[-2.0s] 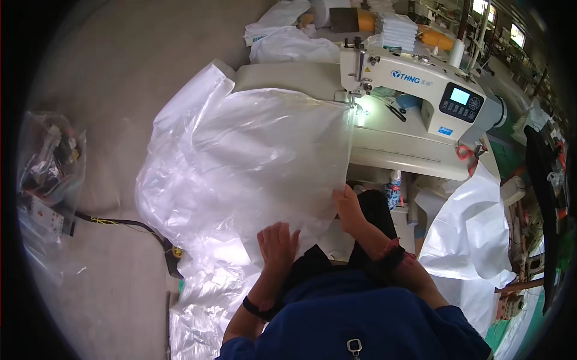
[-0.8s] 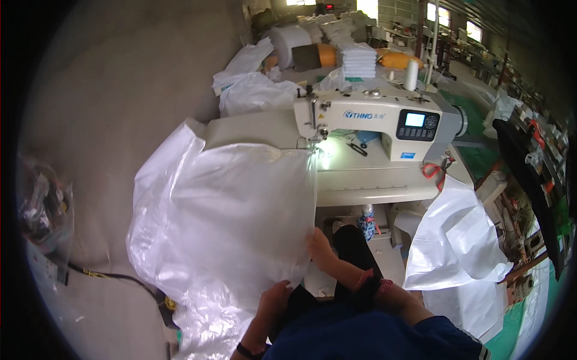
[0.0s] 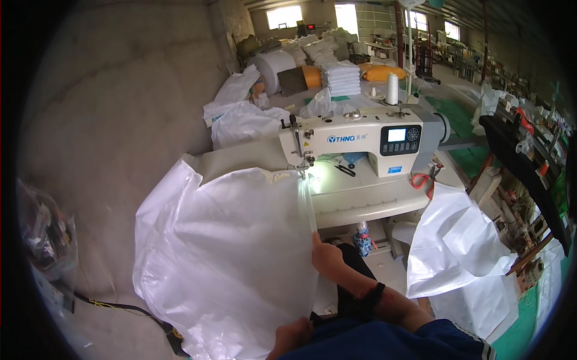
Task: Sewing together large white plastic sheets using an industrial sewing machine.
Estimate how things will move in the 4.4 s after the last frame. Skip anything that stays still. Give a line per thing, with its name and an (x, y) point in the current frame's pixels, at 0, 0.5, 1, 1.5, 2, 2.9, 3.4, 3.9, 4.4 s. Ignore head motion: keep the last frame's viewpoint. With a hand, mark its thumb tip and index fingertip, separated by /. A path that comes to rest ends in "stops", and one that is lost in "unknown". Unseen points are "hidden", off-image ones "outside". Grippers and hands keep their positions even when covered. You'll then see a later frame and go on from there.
large translucent white plastic sheet: (230, 256) (228, 251) (229, 244) (229, 238) (231, 232) (233, 217) (237, 206) (234, 210) (231, 210)
left hand: (312, 325)/(305, 329) (306, 317)/(301, 322) (313, 311)/(307, 315) (314, 300)/(307, 303) (317, 281)/(309, 286) (243, 220)/(233, 210) (245, 203)/(234, 194) (255, 200)/(248, 188) (298, 234)/(291, 220)
right hand: (316, 254)/(318, 231) (307, 242)/(312, 222) (306, 239)/(313, 218) (299, 235)/(308, 216) (303, 231)/(310, 215) (305, 229)/(309, 212) (306, 222)/(310, 207) (306, 204)/(308, 195) (300, 254)/(296, 252)

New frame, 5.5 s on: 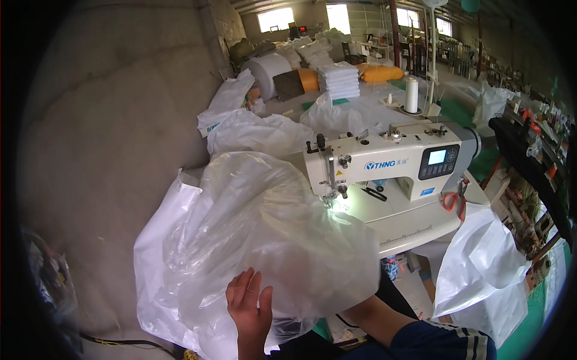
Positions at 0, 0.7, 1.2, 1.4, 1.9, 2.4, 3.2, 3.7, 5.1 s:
large translucent white plastic sheet: (251, 247) (250, 241) (248, 247) (253, 249) (234, 253) (222, 250) (219, 253) (214, 259) (225, 293)
black thread snips: (375, 193) (375, 193) (375, 193) (375, 193) (375, 193) (369, 192) (325, 220) (341, 212) (351, 215)
left hand: (271, 290)/(261, 278) (268, 275)/(256, 261) (233, 271)/(223, 262) (226, 270)/(219, 261) (308, 230)/(309, 217) (294, 222)/(299, 211) (287, 240)/(286, 234) (267, 264)/(270, 261) (293, 312)/(289, 308)
right hand: (300, 257)/(302, 253) (295, 241)/(298, 237) (326, 274)/(320, 272) (359, 236)/(356, 234) (351, 306)/(344, 307) (373, 204)/(374, 197) (333, 229)/(334, 225) (348, 224)/(347, 217) (317, 303)/(312, 293)

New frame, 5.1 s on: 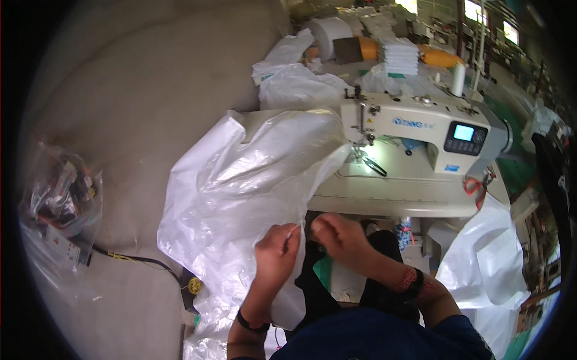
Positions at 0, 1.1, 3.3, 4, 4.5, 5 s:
large translucent white plastic sheet: (243, 198) (287, 203) (268, 198) (259, 202) (246, 202) (246, 194)
left hand: (297, 231)/(294, 226) (358, 243)/(359, 235) (345, 249)/(332, 235) (342, 260)/(340, 255) (312, 206)/(315, 200) (269, 239)/(280, 230)
right hand: (320, 229)/(319, 219) (361, 248)/(356, 243) (341, 243)/(339, 245) (343, 247)/(342, 242) (397, 239)/(404, 229) (314, 243)/(313, 232)

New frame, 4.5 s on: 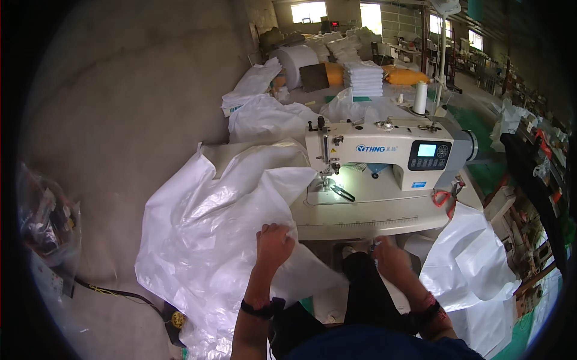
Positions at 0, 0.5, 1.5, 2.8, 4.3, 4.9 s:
left hand: (284, 236)/(287, 229) (247, 270)/(255, 260) (240, 268)/(248, 266) (260, 275)/(256, 267) (269, 273)/(267, 264) (291, 232)/(290, 227)
right hand: (370, 258)/(376, 248) (289, 270)/(287, 260) (284, 255)/(283, 252) (268, 275)/(267, 262) (279, 253)/(276, 256) (349, 258)/(347, 247)

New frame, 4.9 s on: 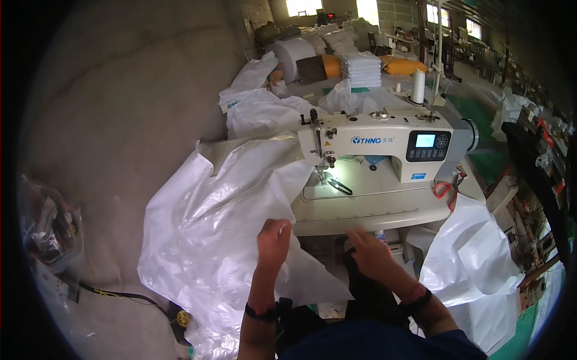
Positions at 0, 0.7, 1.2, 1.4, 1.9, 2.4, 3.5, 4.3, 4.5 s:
large translucent white plastic sheet: (224, 229) (240, 236) (238, 236) (239, 236) (235, 243) (234, 245) (235, 240) (232, 237) (227, 239)
left hand: (288, 228)/(287, 223) (295, 302)/(298, 295) (294, 306)/(293, 299) (291, 300)/(289, 295) (289, 308)/(286, 303) (289, 315)/(286, 313) (284, 297)/(281, 296) (300, 273)/(300, 273) (286, 261)/(285, 261)
right hand: (348, 253)/(347, 241) (306, 273)/(300, 279) (302, 276)/(297, 282) (306, 275)/(299, 279) (298, 288)/(293, 291) (299, 287)/(294, 289) (287, 296)/(287, 293) (310, 276)/(307, 272) (418, 202)/(412, 196)

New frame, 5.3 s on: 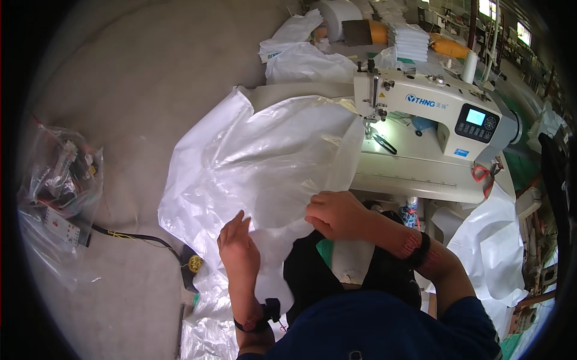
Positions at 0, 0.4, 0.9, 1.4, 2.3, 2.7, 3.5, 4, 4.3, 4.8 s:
large translucent white plastic sheet: (257, 180) (252, 183) (248, 183) (244, 183) (256, 172) (264, 171) (299, 174) stops
left hand: (248, 232)/(248, 222) (289, 237)/(292, 233) (285, 240)/(292, 227) (282, 236)/(289, 228) (291, 238)/(292, 231) (304, 238)/(304, 230) (355, 234)/(358, 228) (343, 226)/(345, 219) (346, 226)/(346, 221) (326, 194)/(327, 193)
right hand: (309, 220)/(316, 218) (318, 207)/(319, 205) (307, 233)/(296, 228) (320, 198)/(319, 200) (336, 201)/(336, 193) (355, 213)/(352, 211) (363, 237)/(354, 224) (362, 238)/(355, 224) (365, 228)/(366, 216) (369, 226)/(365, 223)

